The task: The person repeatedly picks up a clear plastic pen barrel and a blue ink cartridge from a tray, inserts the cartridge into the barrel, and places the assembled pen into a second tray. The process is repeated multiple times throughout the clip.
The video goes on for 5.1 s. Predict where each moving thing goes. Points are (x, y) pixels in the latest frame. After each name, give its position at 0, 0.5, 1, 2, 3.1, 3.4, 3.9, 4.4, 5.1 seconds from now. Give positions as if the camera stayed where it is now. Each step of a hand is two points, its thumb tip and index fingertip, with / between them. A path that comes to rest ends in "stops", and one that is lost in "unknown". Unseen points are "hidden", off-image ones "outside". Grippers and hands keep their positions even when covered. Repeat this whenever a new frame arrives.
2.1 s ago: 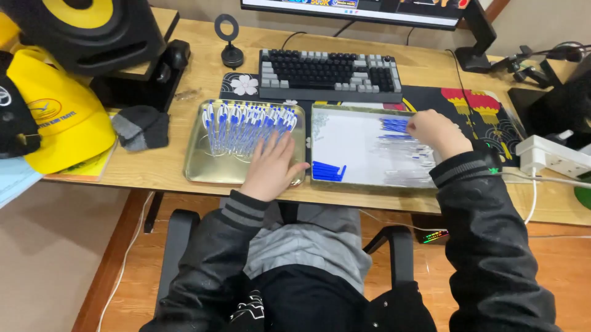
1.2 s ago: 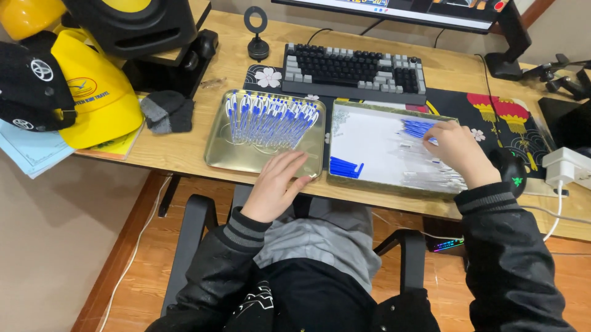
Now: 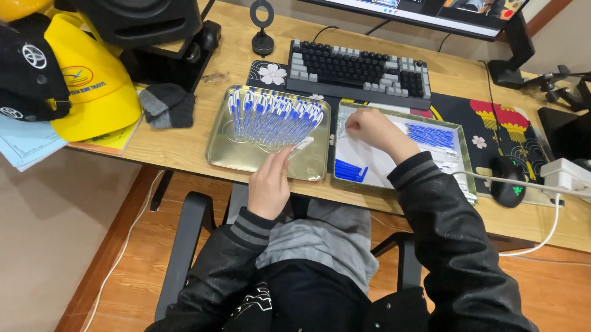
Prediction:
clear pen barrel with white clip: (298, 147) (310, 153) (324, 183) (330, 189) (331, 185) (328, 186) (328, 179) (326, 207) (325, 206)
thin blue ink cartridge: hidden hidden hidden hidden hidden hidden (414, 136) (367, 190) (362, 195)
left hand: (285, 162)/(294, 148) (296, 169)/(303, 156) (325, 188)/(327, 177) (331, 193)/(333, 182) (330, 192)/(328, 187) (328, 191)/(325, 188) (322, 188)/(333, 174) (340, 208)/(343, 201) (335, 207)/(336, 202)
right hand: (349, 132)/(346, 128) (353, 143)/(349, 134) (343, 186)/(341, 180) (344, 189)/(339, 182) (422, 138)/(418, 140) (429, 136)/(427, 140) (413, 136)/(419, 109) (358, 197)/(352, 196) (352, 201)/(351, 194)

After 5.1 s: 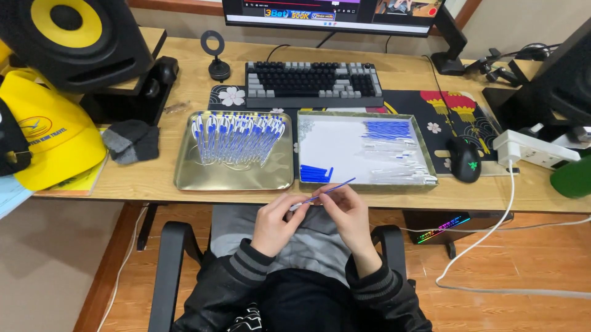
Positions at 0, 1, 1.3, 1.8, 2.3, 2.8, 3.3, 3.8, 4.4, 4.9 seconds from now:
clear pen barrel with white clip: (297, 206) (280, 200) (278, 200) (287, 211) (288, 208) (289, 210) (291, 210) (298, 207) (298, 196) (295, 197)
blue pen plunger: hidden (317, 164) (326, 147) (321, 197) (318, 198) (313, 199) (311, 201) hidden hidden hidden
left hand: (307, 205)/(308, 199) (300, 197)/(301, 193) (298, 196)/(300, 191) (308, 204)/(310, 195) (307, 203)/(309, 196) (308, 204)/(309, 197) (309, 204)/(310, 198) (311, 209)/(310, 194) (304, 202)/(301, 188) (299, 200)/(298, 185)
right hand: (321, 196)/(320, 190) (316, 165)/(315, 162) (328, 154)/(326, 147) (315, 203)/(317, 194) (313, 202)/(315, 195) (325, 195)/(322, 191) (318, 199)/(315, 193) (311, 201)/(309, 196) (318, 200)/(310, 181) (324, 200)/(315, 183)

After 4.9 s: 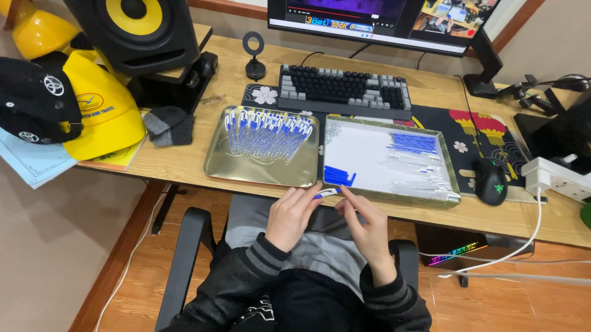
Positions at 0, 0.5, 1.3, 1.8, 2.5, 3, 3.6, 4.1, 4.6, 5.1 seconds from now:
clear pen barrel with white clip: (323, 194) (301, 173) (224, 124) (227, 130) stops
clear pen barrel with white clip: hidden hidden hidden hidden hidden hidden hidden (412, 149) (348, 181) (317, 168)
left hand: (321, 200)/(322, 185) (299, 182)/(299, 177) (245, 139)/(235, 131) (265, 152)/(255, 140) (301, 166)/(293, 152) (297, 175)/(297, 168) (291, 173)/(291, 178) (291, 173)/(292, 179) (328, 185)/(335, 168) (304, 183)/(310, 171)
right hand: (345, 204)/(340, 186) (370, 197)/(363, 181) (389, 185)/(380, 174) (411, 179)/(406, 175) (409, 175)/(409, 171) (411, 149)/(409, 146) (416, 152)/(413, 152) (419, 146)/(418, 145) (333, 188)/(328, 175) (356, 164)/(353, 163)

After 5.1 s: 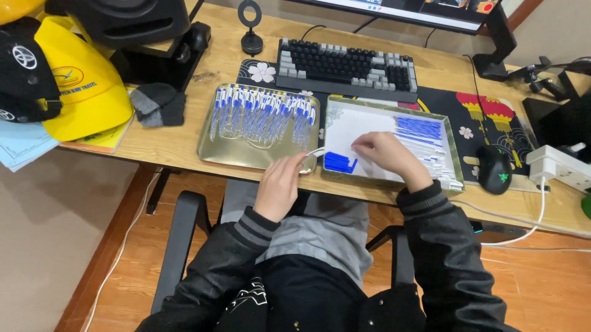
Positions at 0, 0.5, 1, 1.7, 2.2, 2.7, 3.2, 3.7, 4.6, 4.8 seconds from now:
clear pen barrel with white clip: (313, 153) (313, 153) (315, 156) (313, 165) (316, 188) (315, 188) (317, 188) (315, 188) (314, 182) (315, 184)
left hand: (299, 168)/(306, 155) (298, 169)/(304, 157) (300, 171)/(306, 159) (305, 174)/(310, 164) (324, 193)/(320, 182) (325, 195)/(317, 188) (325, 194)/(318, 188) (325, 196)/(317, 188) (323, 188)/(317, 180) (324, 189)/(319, 180)
right hand: (355, 149)/(352, 147) (335, 129)/(332, 123) (349, 126)/(346, 125) (345, 118)/(342, 114) (328, 180)/(329, 180) (339, 182)/(337, 183) (335, 183)/(334, 185) (334, 185)/(333, 187) (407, 135)/(405, 136) (414, 138)/(413, 139)

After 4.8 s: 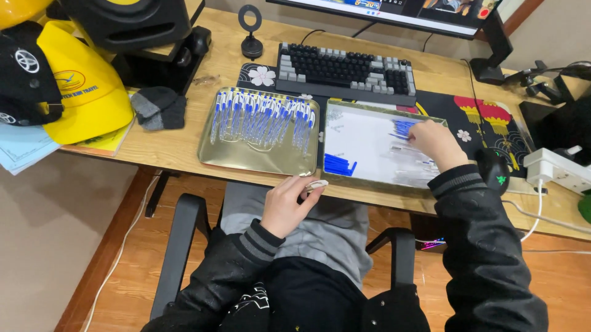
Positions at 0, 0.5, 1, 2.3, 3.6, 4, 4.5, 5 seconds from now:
clear pen barrel with white clip: (314, 185) (313, 181) (311, 191) (311, 193) (301, 188) (298, 195) stops
thin blue ink cartridge: hidden hidden (378, 172) (341, 183) hidden hidden hidden hidden
left hand: (323, 191)/(318, 181) (317, 188)/(319, 171) (321, 193)/(324, 185) (323, 193)/(323, 186) (311, 186)/(313, 180) (313, 184)/(319, 181) stops
right hand: (412, 141)/(411, 141) (414, 134)/(416, 131) (370, 167)/(370, 156) (327, 190)/(325, 188) (330, 154)/(329, 152) (342, 157)/(338, 152) (343, 154)/(340, 150) (346, 144)/(347, 141)

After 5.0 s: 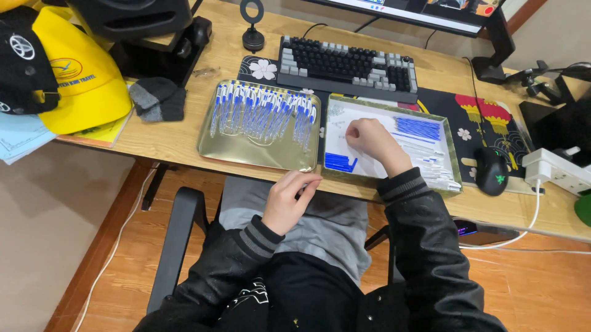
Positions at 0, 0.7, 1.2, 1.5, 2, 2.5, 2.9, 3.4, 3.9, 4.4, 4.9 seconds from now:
clear pen barrel with white clip: (301, 190) (302, 193) (301, 183) (298, 188) (298, 185) (301, 185) (304, 186) (311, 183) (311, 173) (312, 175) (325, 189)
blue pen plunger: hidden (332, 152) (334, 135) (321, 172) (320, 176) (319, 176) (317, 178) (319, 173) (321, 169) (328, 170) hidden
left hand: (317, 181)/(321, 178) (320, 184)/(324, 181) (313, 180)/(317, 173) (313, 183)/(315, 179) (312, 182)/(313, 175) (314, 182)/(316, 173) (315, 182)/(317, 172) (318, 187)/(318, 171) (309, 179)/(313, 167) (312, 182)/(313, 169) (326, 193)/(331, 180)
right hand: (346, 140)/(347, 137) (332, 154)/(329, 150) (334, 141)/(328, 129) (321, 178)/(326, 167) (318, 181)/(323, 170) (328, 174)/(327, 165) (320, 180)/(322, 174) (317, 183)/(320, 180) (324, 179)/(322, 166) (343, 173)/(336, 160) (336, 185)/(351, 146)

